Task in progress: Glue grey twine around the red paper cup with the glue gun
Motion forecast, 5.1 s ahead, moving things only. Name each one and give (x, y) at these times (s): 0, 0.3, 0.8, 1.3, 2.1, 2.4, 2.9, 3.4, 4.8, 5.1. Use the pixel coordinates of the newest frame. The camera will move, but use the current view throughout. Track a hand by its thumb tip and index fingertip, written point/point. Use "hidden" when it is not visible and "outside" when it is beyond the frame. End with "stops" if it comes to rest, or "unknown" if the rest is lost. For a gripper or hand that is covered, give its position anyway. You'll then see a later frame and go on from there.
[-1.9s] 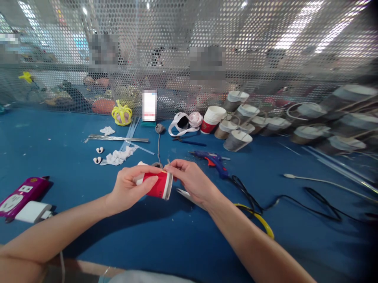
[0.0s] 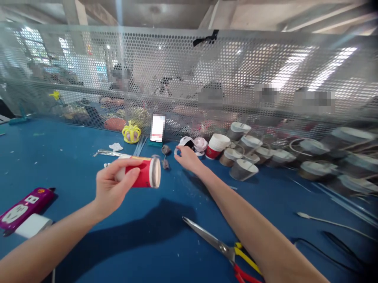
red paper cup: (141, 172) (155, 186) (162, 194) (164, 196) (161, 201) (160, 197) stops
blue hot glue gun: (220, 189) (220, 189) (220, 189) (220, 189) (220, 189) (218, 188) (207, 189) (201, 210) (198, 217) (199, 213)
grey twine bundle: (165, 164) (158, 167) stops
left hand: (136, 169)/(140, 164) (154, 184)/(157, 174) (164, 202)/(163, 177) (170, 195)/(171, 186) (164, 198)/(167, 196) (161, 197)/(165, 194) (161, 197)/(164, 194) (161, 195)/(164, 193) stops
right hand: (170, 153)/(171, 153) (172, 182)/(168, 184) (177, 190)/(177, 198) (185, 191)/(182, 191) (233, 174)/(222, 176) (220, 195)/(220, 193) (199, 201)/(198, 201) (191, 216)/(204, 230) (191, 220)/(191, 223) (191, 217)/(196, 226)

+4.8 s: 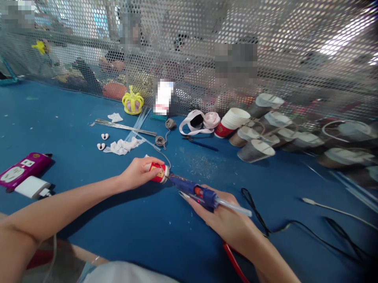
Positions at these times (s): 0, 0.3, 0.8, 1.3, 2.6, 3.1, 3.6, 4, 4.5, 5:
blue hot glue gun: (198, 193) (199, 190) (198, 187) (198, 184) (197, 180) (199, 184) (197, 185) (200, 192) (199, 194) (198, 196)
left hand: (160, 169)/(162, 165) (160, 170)/(163, 166) (159, 171)/(163, 167) (159, 174)/(165, 169) (160, 177)/(166, 172) (159, 177)/(165, 171) (159, 177)/(165, 170) (160, 175)/(165, 170) stops
right hand: (190, 196)/(188, 198) (189, 193)/(194, 201) (190, 191)/(193, 197) (192, 187)/(191, 193) (191, 185)/(194, 196) (192, 186)/(190, 193) (192, 188)/(190, 192) (192, 193)/(192, 198) (190, 197)/(197, 205) (192, 196)/(195, 203)

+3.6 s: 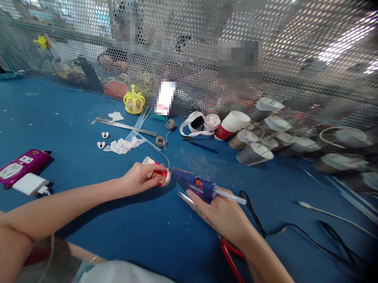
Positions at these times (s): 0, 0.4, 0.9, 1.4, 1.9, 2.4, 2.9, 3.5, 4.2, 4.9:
blue hot glue gun: (198, 186) (201, 193) (200, 195) (198, 196) (200, 188) (198, 184) (198, 183) (199, 183) (201, 187) (226, 163)
right hand: (192, 189)/(190, 193) (192, 194)/(192, 199) (190, 198)/(196, 206) (192, 198)/(194, 204) (193, 190)/(191, 196) (190, 188)/(200, 206) (192, 188)/(195, 199) (192, 187)/(192, 194) (194, 192)/(197, 202) (214, 168)/(217, 173)

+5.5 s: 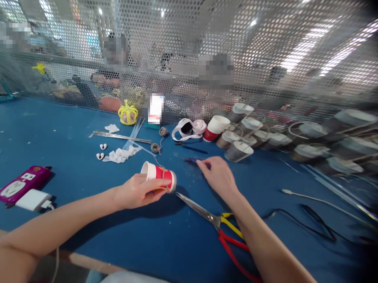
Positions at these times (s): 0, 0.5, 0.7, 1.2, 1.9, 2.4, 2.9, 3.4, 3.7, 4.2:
red paper cup: (159, 178) (163, 181) (164, 180) (164, 185) (164, 185) (164, 184) (163, 184) (161, 182) (160, 181) (156, 166)
blue hot glue gun: (201, 164) (210, 169) stops
grey twine bundle: (155, 148) (159, 151) (162, 153) stops
left hand: (163, 190)/(168, 183) (166, 192)/(173, 187) (165, 182)/(170, 174) (167, 182)/(170, 176) (166, 190)/(170, 186) (166, 192)/(171, 189) (165, 190)/(171, 191) (162, 186)/(168, 183) (161, 182)/(166, 178) (157, 171)/(161, 164)
right hand: (196, 162)/(195, 168) (170, 164)/(169, 168) (181, 154)/(179, 157) (184, 154)/(182, 160) (177, 160)/(178, 168) (174, 163)/(174, 171) (170, 168)/(170, 175) (167, 168)/(169, 177) (165, 169)/(169, 177) (177, 157)/(173, 164)

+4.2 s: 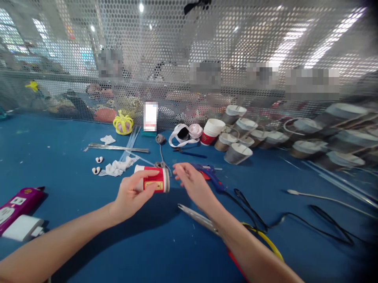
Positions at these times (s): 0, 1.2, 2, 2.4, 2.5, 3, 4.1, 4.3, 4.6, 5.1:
red paper cup: (152, 179) (155, 198) (156, 203) (153, 199) (152, 197) (151, 195) (147, 190) stops
blue hot glue gun: (211, 175) (211, 175) (211, 175) (206, 172) (206, 172) (198, 179) (190, 206) (191, 206) stops
left hand: (154, 185)/(157, 176) (159, 196)/(162, 189) (159, 205)/(164, 197) (154, 194)/(159, 192) (153, 193)/(158, 190) (152, 192)/(156, 188) (149, 187)/(153, 186) stops
right hand: (174, 167)/(171, 174) (170, 179)/(156, 186) (168, 177)/(149, 192) (207, 171)/(208, 168) (205, 173)/(207, 169) (190, 191)/(194, 194) (178, 211)/(187, 222) (179, 212)/(189, 223) (179, 212)/(187, 221) (179, 211)/(183, 221)

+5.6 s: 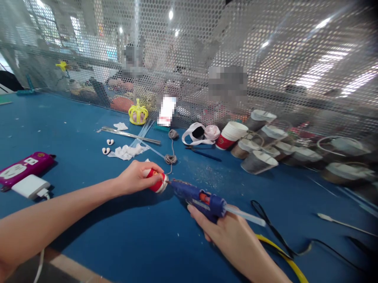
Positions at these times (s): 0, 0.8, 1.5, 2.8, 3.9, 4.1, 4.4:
right hand: (189, 208)/(193, 215) (189, 206)/(194, 222) (188, 196)/(192, 208) (188, 202)/(193, 219) (189, 203)/(197, 222) (189, 200)/(197, 217) (190, 205)/(197, 222)

